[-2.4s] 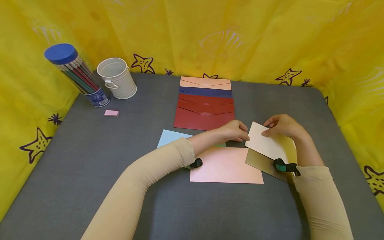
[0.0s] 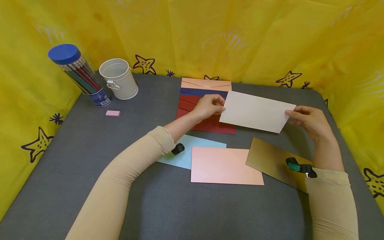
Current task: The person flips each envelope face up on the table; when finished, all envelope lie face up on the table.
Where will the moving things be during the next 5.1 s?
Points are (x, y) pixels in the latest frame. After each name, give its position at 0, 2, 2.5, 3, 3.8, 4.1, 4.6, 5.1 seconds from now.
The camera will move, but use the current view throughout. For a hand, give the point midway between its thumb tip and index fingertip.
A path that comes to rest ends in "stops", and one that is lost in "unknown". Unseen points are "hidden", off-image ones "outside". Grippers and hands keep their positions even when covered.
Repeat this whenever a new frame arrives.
cream white envelope: (257, 112) (268, 94) (263, 95) stops
golden brown envelope: (282, 164) (282, 164) (282, 164) (282, 164) (280, 166) (282, 167) (281, 165) (279, 148)
left hand: (224, 106) (242, 97) (240, 101) (253, 107) (259, 144) (255, 147) (255, 144) (252, 132)

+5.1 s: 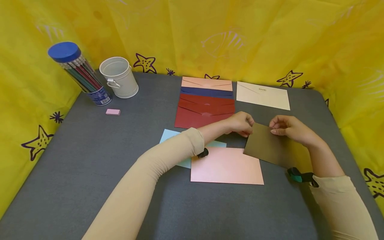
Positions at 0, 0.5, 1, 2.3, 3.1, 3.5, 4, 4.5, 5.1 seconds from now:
golden brown envelope: (280, 147) (274, 133) (269, 119) (271, 106) (267, 104) (265, 105) stops
left hand: (252, 131) (247, 119) (239, 108) (240, 99) (237, 103) (237, 104) (236, 101) (221, 113) (200, 152)
right hand: (271, 130) (282, 119) (304, 119) (307, 112) (298, 110) (295, 112) (295, 112) (273, 126) (252, 152)

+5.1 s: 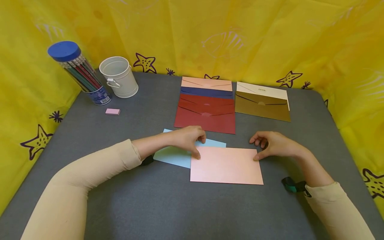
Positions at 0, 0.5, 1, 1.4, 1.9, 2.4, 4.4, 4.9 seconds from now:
pink envelope: (226, 165) (226, 165) (227, 163) (233, 146) (247, 128) (263, 115) (266, 113) (265, 113)
left hand: (199, 152) (196, 155) (196, 153) (204, 133) (212, 117) (230, 106) (238, 110) (237, 108)
right hand: (252, 152) (253, 158) (256, 153) (267, 140) (280, 128) (298, 115) unknown

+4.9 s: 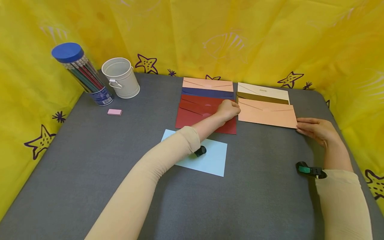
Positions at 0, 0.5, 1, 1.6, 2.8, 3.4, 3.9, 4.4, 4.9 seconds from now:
light blue envelope: (193, 155) (193, 155) (193, 155) (193, 155) (192, 151) (214, 133) (235, 123) (258, 118) (280, 114)
left hand: (238, 109) (218, 109) (193, 129) (174, 137) (168, 133) (181, 118) (202, 109) (224, 108) (244, 105)
right hand: (297, 122) (296, 119) (256, 123) (225, 145) (224, 147) (246, 131) (269, 123) (294, 114) (317, 112)

